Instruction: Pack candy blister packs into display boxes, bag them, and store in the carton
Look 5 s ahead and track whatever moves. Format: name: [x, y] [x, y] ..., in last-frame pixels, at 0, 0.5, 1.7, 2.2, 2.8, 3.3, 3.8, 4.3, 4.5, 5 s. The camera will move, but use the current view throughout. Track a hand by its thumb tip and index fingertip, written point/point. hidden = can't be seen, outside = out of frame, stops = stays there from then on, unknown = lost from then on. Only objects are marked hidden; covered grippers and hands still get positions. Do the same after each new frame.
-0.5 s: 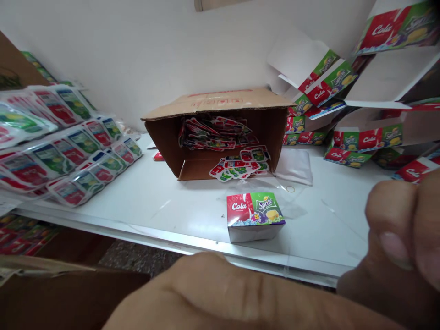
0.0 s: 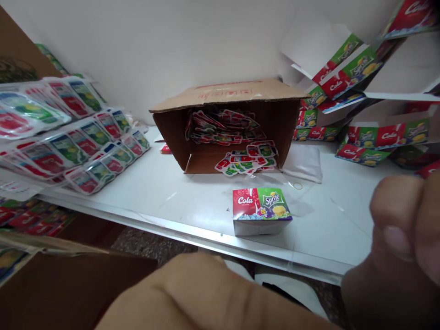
clear plastic bag: hidden hidden [235, 153] [227, 144] [248, 151] [229, 151] [239, 143] [246, 156] stops

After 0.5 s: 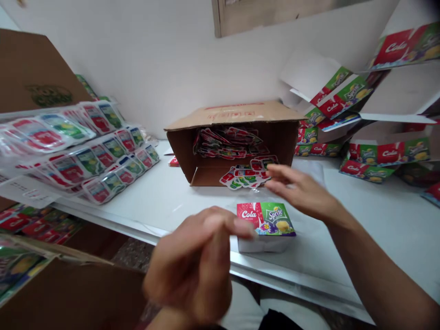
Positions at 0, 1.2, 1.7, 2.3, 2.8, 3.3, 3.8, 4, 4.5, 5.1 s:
clear plastic bag: hidden [240, 169] [232, 161] [252, 168] [234, 166] [243, 159] [250, 171] [253, 171] [250, 172] [267, 200]
right hand: [270, 191]/[268, 181] [250, 170]/[250, 173] [253, 159]/[251, 160] [265, 157]/[262, 163] [258, 169]/[265, 146] [265, 163]/[265, 163] [272, 175]/[269, 174] [275, 175]/[273, 176] [275, 178]/[274, 178] [299, 233]/[299, 225]

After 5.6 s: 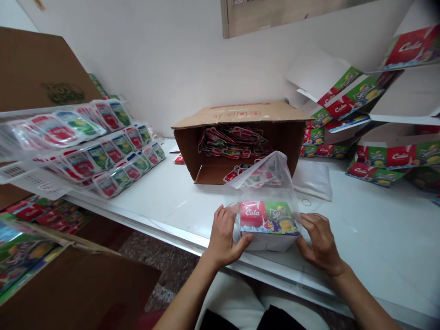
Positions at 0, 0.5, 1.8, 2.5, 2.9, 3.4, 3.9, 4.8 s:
closed Cola/Sprite display box: [268, 224] [268, 224] [268, 221] [267, 223] [258, 212] stops
clear plastic bag: [267, 194] [270, 202] [269, 210] [268, 221] [260, 229] [259, 228] [257, 227] [255, 231]
left hand: [252, 234]/[244, 207] [256, 232]/[241, 208] [258, 241]/[253, 211] [256, 228]/[250, 209] [253, 220]/[245, 210] [245, 228]/[242, 220] [233, 243]/[231, 246] [229, 259]/[228, 251]
right hand: [298, 231]/[294, 219] [298, 229]/[291, 224] [308, 232]/[289, 201] [275, 241]/[273, 217] [273, 224]/[268, 210] [275, 230]/[282, 238] [272, 253]/[275, 250] [230, 275]/[232, 281]

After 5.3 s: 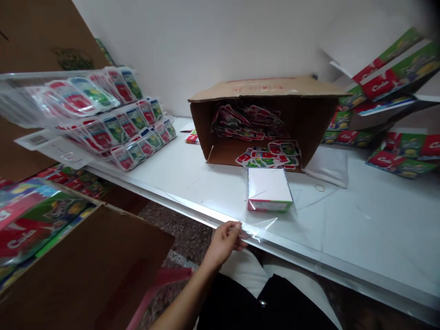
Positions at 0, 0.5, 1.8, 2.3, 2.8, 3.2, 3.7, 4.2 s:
clear plastic bag: [267, 205] [272, 201] [268, 192] stops
left hand: [238, 222]/[240, 227] [241, 213]/[259, 214] [247, 202]/[253, 199] [247, 200]/[254, 197] [248, 198]/[253, 196] [246, 198]/[251, 195] [242, 196]/[247, 194] [241, 186]/[243, 192]

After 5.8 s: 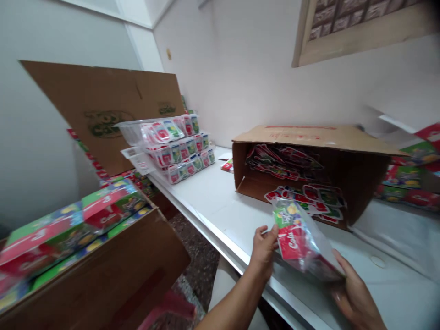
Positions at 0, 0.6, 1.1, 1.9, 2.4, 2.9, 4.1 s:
closed Cola/Sprite display box: [306, 242] [210, 290] outside outside outside outside [39, 234]
clear plastic bag: [306, 242] [211, 293] outside outside outside outside [39, 234]
left hand: [273, 225]/[271, 226] [143, 318]/[201, 274] unknown
right hand: [331, 252]/[325, 251] [236, 251]/[229, 250] [125, 271]/[131, 258] [117, 262]/[124, 242] [111, 265]/[105, 256] [113, 265]/[104, 256] [202, 234]/[195, 232]

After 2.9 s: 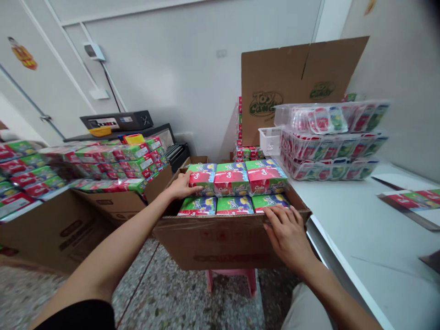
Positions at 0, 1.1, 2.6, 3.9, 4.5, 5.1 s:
closed Cola/Sprite display box: [200, 179] [242, 170] hidden hidden hidden hidden
clear plastic bag: [200, 179] [242, 170] hidden hidden hidden hidden
left hand: [203, 187]/[195, 173] [306, 118]/[290, 117] unknown
right hand: [269, 223]/[264, 210] [400, 292]/[377, 273] unknown

